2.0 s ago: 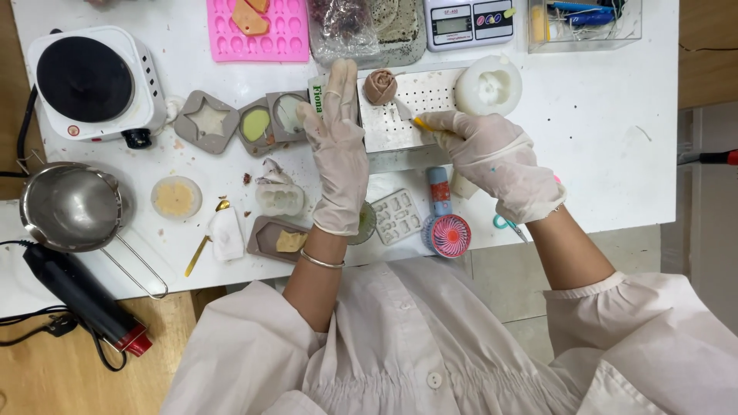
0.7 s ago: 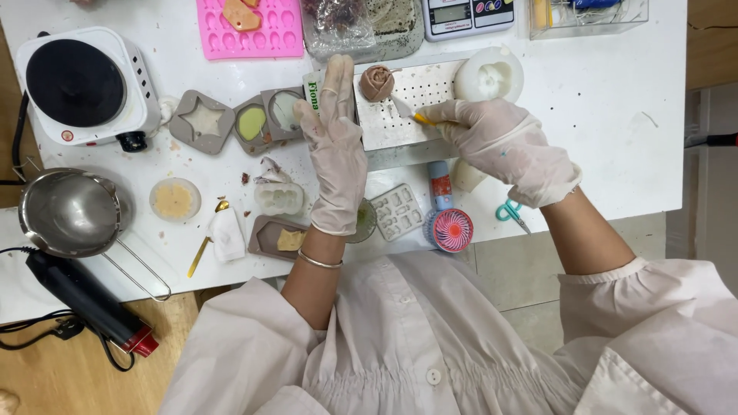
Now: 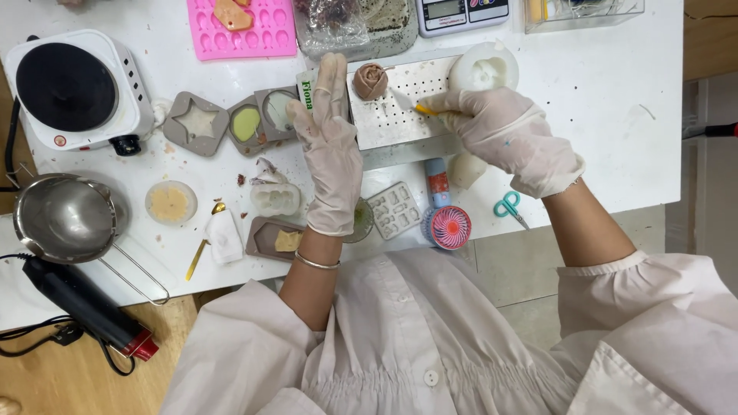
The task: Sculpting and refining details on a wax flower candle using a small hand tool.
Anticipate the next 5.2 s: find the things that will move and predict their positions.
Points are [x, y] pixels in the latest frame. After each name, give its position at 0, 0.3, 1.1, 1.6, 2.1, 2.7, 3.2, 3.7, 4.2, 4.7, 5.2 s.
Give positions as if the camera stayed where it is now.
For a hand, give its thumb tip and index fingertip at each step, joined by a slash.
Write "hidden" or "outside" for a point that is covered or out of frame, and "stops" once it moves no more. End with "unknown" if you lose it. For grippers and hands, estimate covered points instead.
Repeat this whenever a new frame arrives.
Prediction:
yellow-handled craft knife: [422, 108] [417, 118] [419, 121] [393, 152] [405, 229] [447, 134] [438, 132] [380, 172] [433, 205] [449, 76] [433, 71]
left hand: [290, 109]/[329, 56] [290, 108]/[331, 59] [291, 108]/[332, 59] [296, 123]/[334, 72] [362, 225]/[357, 167] [305, 122]/[330, 76] [296, 124]/[330, 75] [273, 142]/[310, 88] [335, 229]/[337, 162] [278, 83]/[314, 32] [285, 82]/[318, 31]
right hand: [436, 123]/[422, 108] [441, 122]/[428, 109] [438, 131]/[425, 116] [419, 163]/[400, 146] [438, 245]/[407, 220] [460, 155]/[452, 136] [441, 151]/[437, 130] [406, 192]/[388, 173] [452, 231]/[441, 199] [467, 102]/[458, 71] [462, 93]/[445, 72]

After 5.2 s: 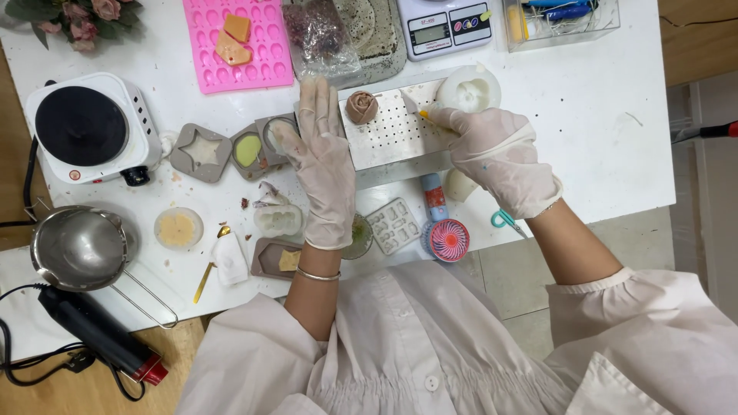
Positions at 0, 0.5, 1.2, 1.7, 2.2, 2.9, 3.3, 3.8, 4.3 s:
yellow-handled craft knife: [423, 114] [412, 123] [382, 248] [483, 197] [506, 50] [364, 249] [380, 203] [359, 181] [323, 198]
left hand: [276, 138]/[307, 83] [273, 135]/[308, 83] [371, 277]/[336, 205] [395, 190]/[296, 110] [438, 210]/[391, 151] [304, 303]/[253, 274] [226, 197]/[270, 154] [252, 162]/[281, 132] [268, 155]/[299, 126]
right hand: [453, 135]/[435, 115] [435, 137]/[422, 125] [424, 258]/[391, 237] [485, 224]/[487, 193] [492, 71]/[500, 46] [367, 256]/[362, 243] [389, 218]/[388, 197] [374, 204]/[371, 173] [329, 210]/[329, 191]

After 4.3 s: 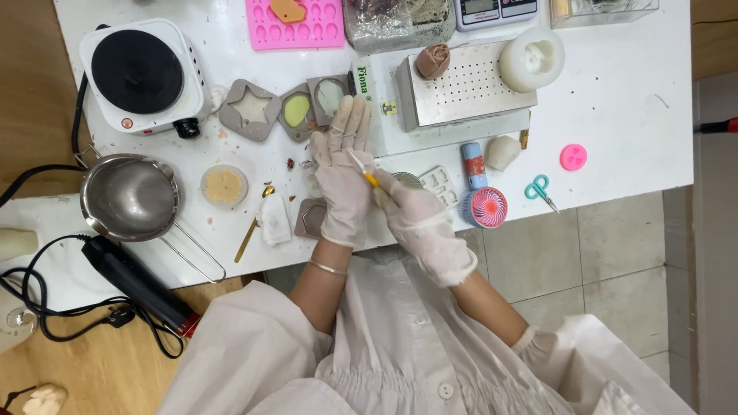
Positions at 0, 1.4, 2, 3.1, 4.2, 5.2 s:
yellow-handled craft knife: [371, 179] [454, 214] [456, 208] [465, 185] [409, 227] [419, 231]
brown wax rose candle: [432, 60] [432, 60] [432, 60] [352, 112] [363, 204] [381, 207]
left hand: [316, 133]/[349, 104] [369, 161]/[366, 168] [410, 258]/[391, 216] [344, 117]/[336, 79] [341, 182]/[361, 187] [365, 188]/[374, 187]
right hand: [379, 191]/[376, 172] [456, 229]/[457, 211] [458, 222]/[455, 204] [471, 210]/[464, 187] [419, 242]/[419, 211] [431, 248]/[430, 223]

